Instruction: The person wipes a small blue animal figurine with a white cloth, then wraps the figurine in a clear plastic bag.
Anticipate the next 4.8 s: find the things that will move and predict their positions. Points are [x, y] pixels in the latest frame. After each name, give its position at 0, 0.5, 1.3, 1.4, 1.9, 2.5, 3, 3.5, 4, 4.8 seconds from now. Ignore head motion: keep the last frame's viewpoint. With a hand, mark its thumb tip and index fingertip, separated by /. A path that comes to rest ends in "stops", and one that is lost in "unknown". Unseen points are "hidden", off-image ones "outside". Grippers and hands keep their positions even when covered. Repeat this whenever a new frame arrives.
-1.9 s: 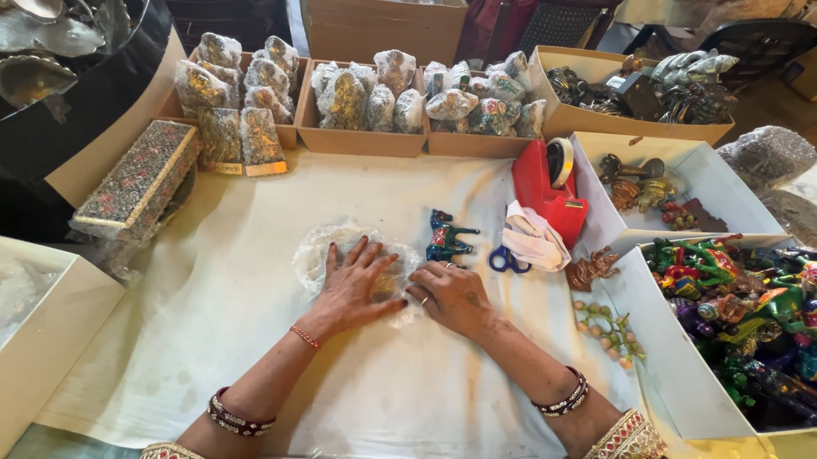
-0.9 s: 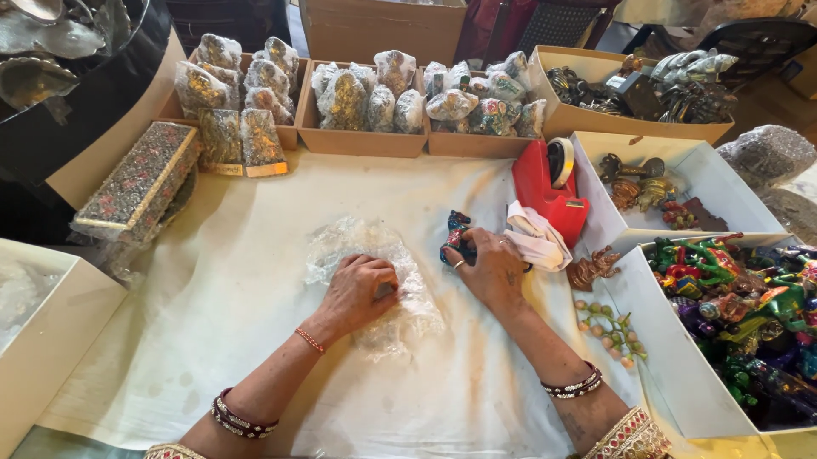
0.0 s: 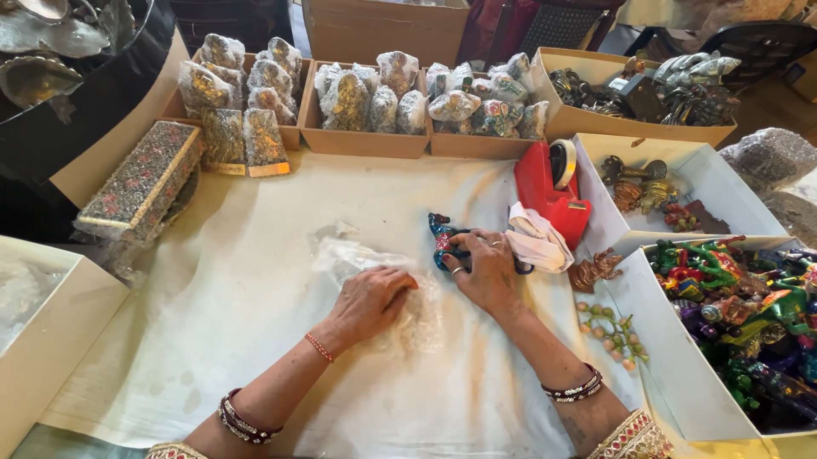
blue painted animal figurine: [446, 242] [453, 237] [441, 244] [444, 241] [419, 264] [438, 252] [438, 244] [409, 274] [423, 259] [409, 273]
clear plastic bubble wrap bag: [382, 291] [381, 288] [390, 294] [387, 298] [376, 286] [389, 281] [390, 275] [386, 287] [411, 291] [408, 287]
left hand: [403, 296]/[411, 292] [417, 336]/[431, 297] [413, 316]/[423, 308] [414, 296]/[409, 301] [405, 310]/[415, 284] [415, 307]/[415, 295] [431, 338]/[434, 290] [435, 345]/[442, 335] [383, 270]/[374, 264] [376, 283]/[389, 262]
right hand: [447, 260]/[454, 243] [449, 256]/[466, 232] [443, 269]/[452, 239] [446, 265]/[456, 235] [430, 290]/[435, 260] [438, 277]/[444, 248] [443, 272]/[451, 245] [430, 299]/[424, 269] [435, 286]/[433, 255] [436, 293]/[418, 267]

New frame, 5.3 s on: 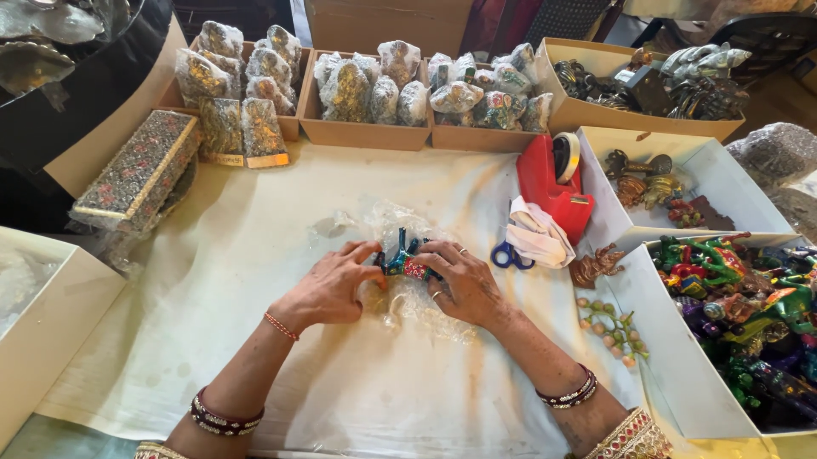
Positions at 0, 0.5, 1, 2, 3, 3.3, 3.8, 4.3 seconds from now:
clear plastic bubble wrap bag: [406, 279] [401, 262] [399, 261] [395, 260] [398, 259] [394, 261] [393, 262] [385, 261]
left hand: [352, 298]/[378, 290] [380, 260]/[379, 254] [388, 252]/[383, 246] [384, 259]/[381, 251] [401, 286]/[398, 275] [402, 288]/[402, 281] [409, 277]/[398, 276] [404, 274]/[395, 260]
right hand: [434, 285]/[418, 260] [419, 295]/[415, 267] [410, 285]/[413, 270] [416, 287]/[403, 266] [436, 293]/[438, 282] [437, 275]/[427, 268] [432, 254]/[436, 243] [420, 279]/[411, 260]

